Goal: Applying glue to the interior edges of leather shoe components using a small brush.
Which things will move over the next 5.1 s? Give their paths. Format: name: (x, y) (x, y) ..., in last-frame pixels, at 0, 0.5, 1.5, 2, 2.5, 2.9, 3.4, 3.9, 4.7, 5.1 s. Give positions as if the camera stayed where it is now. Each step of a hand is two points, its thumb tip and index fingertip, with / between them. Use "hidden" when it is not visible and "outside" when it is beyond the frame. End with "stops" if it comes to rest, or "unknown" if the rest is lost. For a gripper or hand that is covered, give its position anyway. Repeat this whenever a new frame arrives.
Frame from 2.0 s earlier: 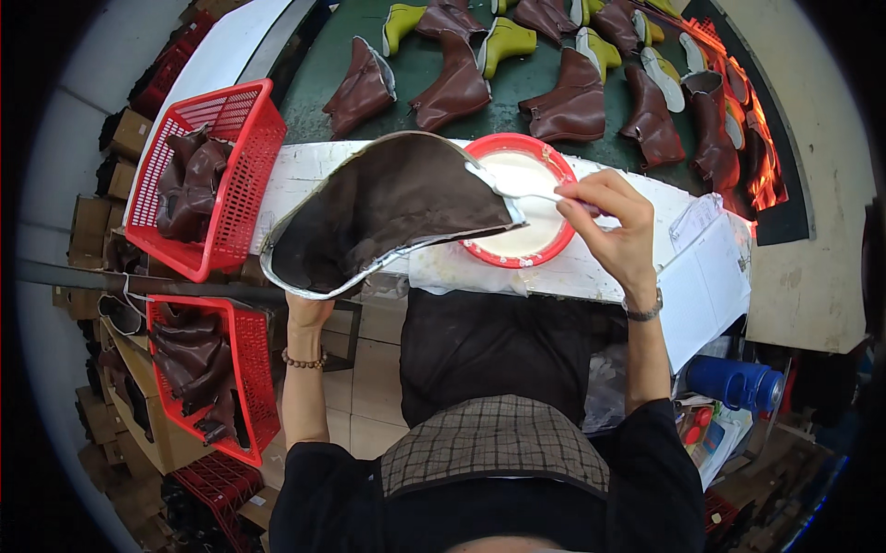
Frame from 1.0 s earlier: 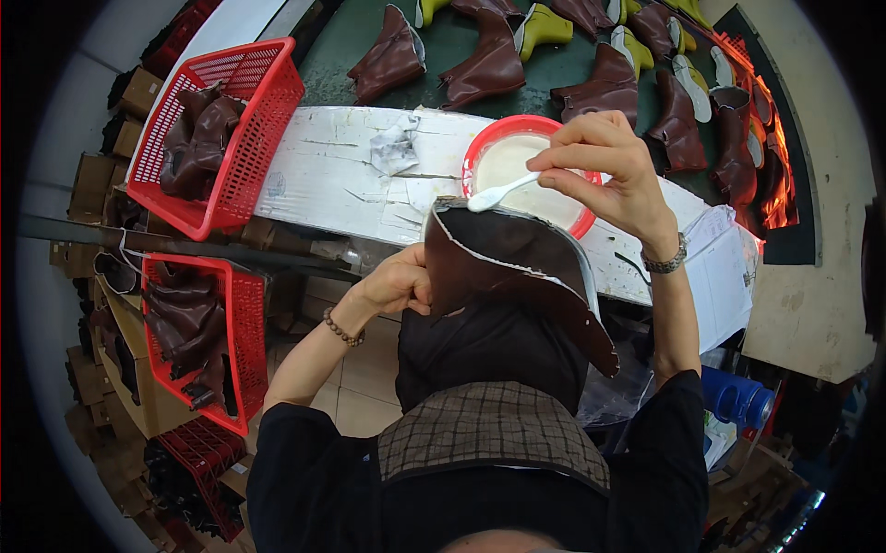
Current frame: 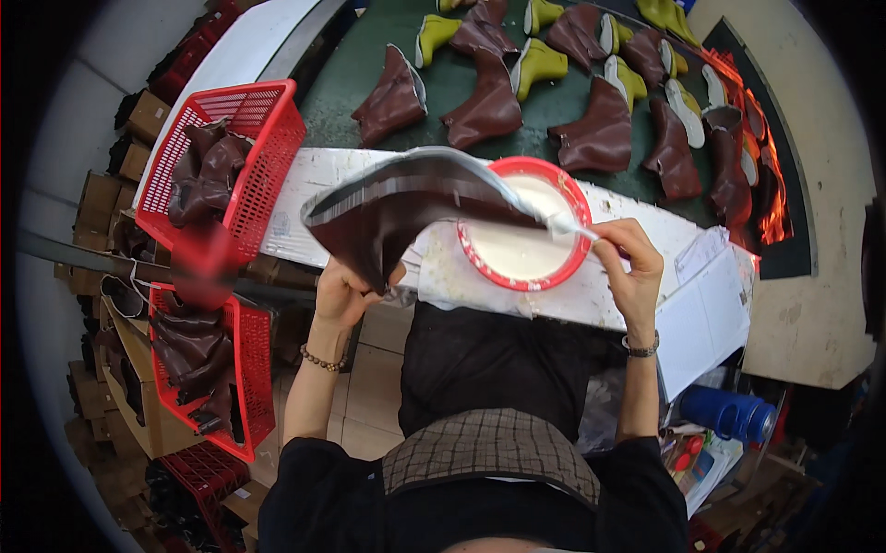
small white glue brush: (579, 229) (629, 213) (622, 206) (587, 216) (580, 251) (533, 230) (528, 251) (572, 242) (548, 221) (555, 208)
brown leather boot upper: (401, 214) (360, 11) (392, 38) stops
brown leather boot upper: (209, 176) (209, 176) (205, 186) (386, 201) (389, 221) (425, 306) (419, 244) (403, 204) (450, 223) (458, 212)
left hand: (364, 289)/(384, 244) (342, 49)/(360, 42) (210, 188)/(197, 164) (368, 276)/(400, 263) (390, 211)/(377, 179) (442, 288)/(450, 268) (426, 219)/(427, 205) (418, 267)/(368, 171) (420, 291)/(422, 247) (429, 279)/(428, 232)
right hand: (594, 242)/(595, 227) (628, 237)/(623, 232) (624, 229)/(619, 224) (614, 228)/(610, 218) (600, 265)/(603, 256) (570, 230)/(568, 214) (550, 260)/(553, 245) (591, 251)/(596, 244) (570, 235)/(572, 225) (579, 224)/(587, 208)

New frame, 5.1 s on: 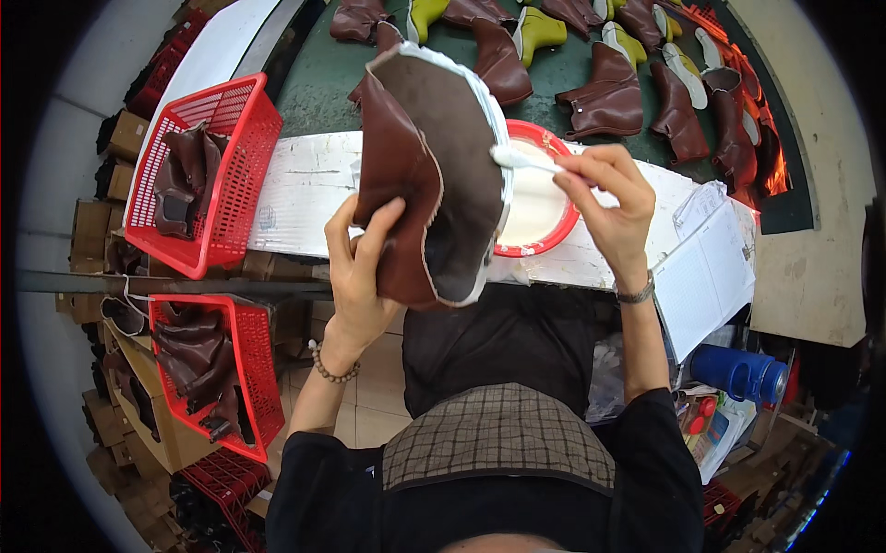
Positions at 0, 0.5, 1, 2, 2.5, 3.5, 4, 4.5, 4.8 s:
small white glue brush: (532, 163) (514, 222) (559, 191) (514, 185) (473, 195) (609, 151) (616, 154) (613, 151) (612, 145)
brown leather boot upper: (432, 180) (420, 126) (395, 178) (458, 253) (491, 278) (343, 151) (333, 80) (340, 79) (340, 79)
left hand: (409, 252)/(398, 202) (409, 182)/(389, 139) (349, 232)/(348, 194) (388, 266)/(395, 246) (413, 295)/(440, 270) (325, 217)/(326, 182) (329, 115)/(314, 89) (205, 341)/(197, 331) (217, 385)/(201, 360)
right hand: (559, 178)/(565, 159) (547, 238)/(549, 220) (582, 187)/(587, 183) (551, 189)/(550, 174) (516, 191)/(515, 175) (613, 177)/(601, 171) (616, 179)/(607, 175) (616, 178)/(609, 183) (615, 181)/(608, 184)

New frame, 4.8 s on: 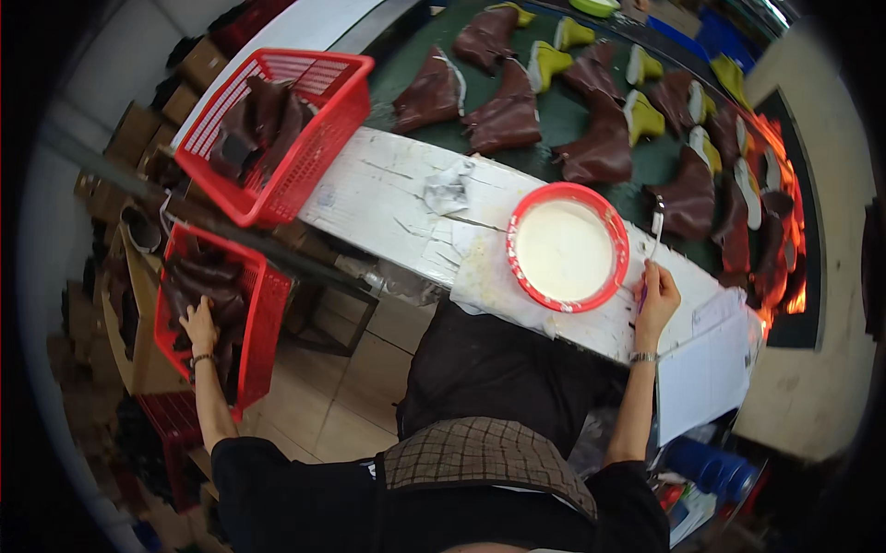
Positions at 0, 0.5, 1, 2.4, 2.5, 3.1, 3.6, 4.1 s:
small white glue brush: (656, 232) (681, 268) (601, 271) (550, 267) (561, 264) (629, 275) (621, 267) (629, 264)
brown leather boot upper: (429, 91) (429, 91) (429, 91) (429, 91) (429, 91) (447, 96) (430, 100) (463, 101)
brown leather boot upper: (205, 286) (150, 289) (401, 210) (461, 221) (449, 211) (395, 196) stops
left hand: (210, 333)/(202, 303) (138, 324)/(126, 308) (381, 204)/(380, 170) (459, 200)/(460, 176) (450, 193)/(452, 171) (470, 91)/(435, 64) (452, 83)/(448, 67) (482, 276)/(483, 245)
right hand: (650, 265)/(643, 266) (682, 291)/(678, 284) (620, 280)/(625, 278) (571, 282)/(580, 271) (572, 281)/(581, 270) (639, 280)/(638, 279) (633, 271)/(630, 269) (639, 274)/(638, 273)

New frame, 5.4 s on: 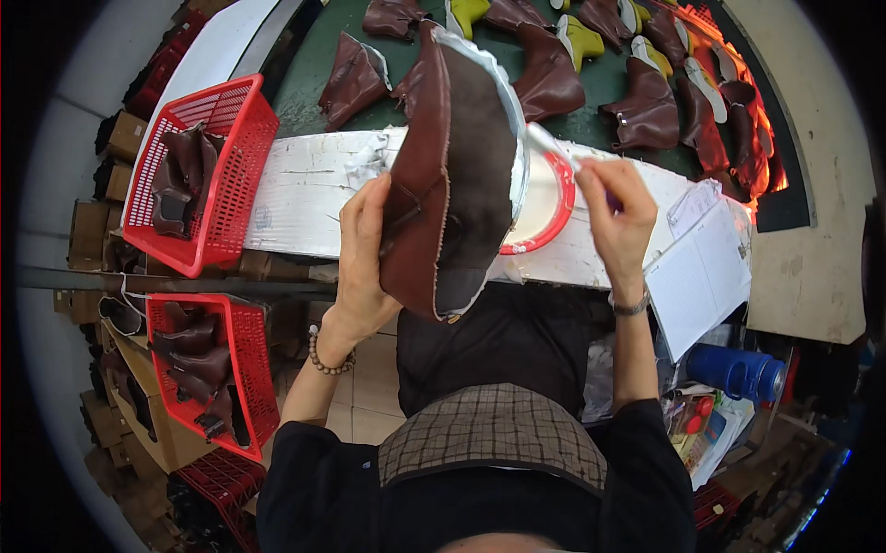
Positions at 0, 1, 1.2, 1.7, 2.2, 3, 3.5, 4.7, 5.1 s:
small white glue brush: (561, 151) (545, 184) (547, 186) (532, 199) (516, 187) (515, 198) (587, 162) (609, 157) (607, 151)
brown leather boot upper: (451, 173) (389, 136) (365, 198) (392, 225) (451, 258) (450, 259) (365, 166) (285, 92) (285, 92)
left hand: (426, 252)/(383, 174) (367, 210)/(343, 152) (327, 266)/(330, 242) (326, 299)/(347, 248) (376, 305)/(414, 276) (376, 307)/(411, 275) (345, 240)/(356, 202) (221, 156)/(204, 177) (161, 297)/(148, 294)
right hand: (580, 177)/(582, 162) (574, 193)/(576, 188) (573, 192)/(575, 182) (557, 204)/(555, 189) (553, 187)/(550, 172) (542, 199)/(542, 180) (588, 192)/(584, 180) (612, 186)/(607, 178) (609, 176)/(603, 170)

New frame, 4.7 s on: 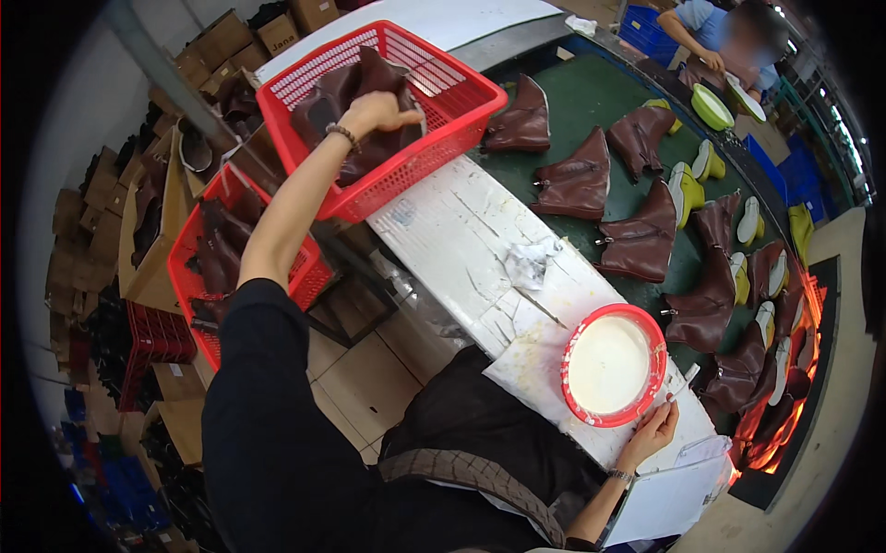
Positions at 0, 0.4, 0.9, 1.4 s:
brown leather boot upper: (224, 249) (224, 249) (243, 231) (348, 151)
left hand: (423, 120)/(390, 117) (265, 175)/(255, 158) (236, 239)/(238, 232) (333, 77)/(298, 44)

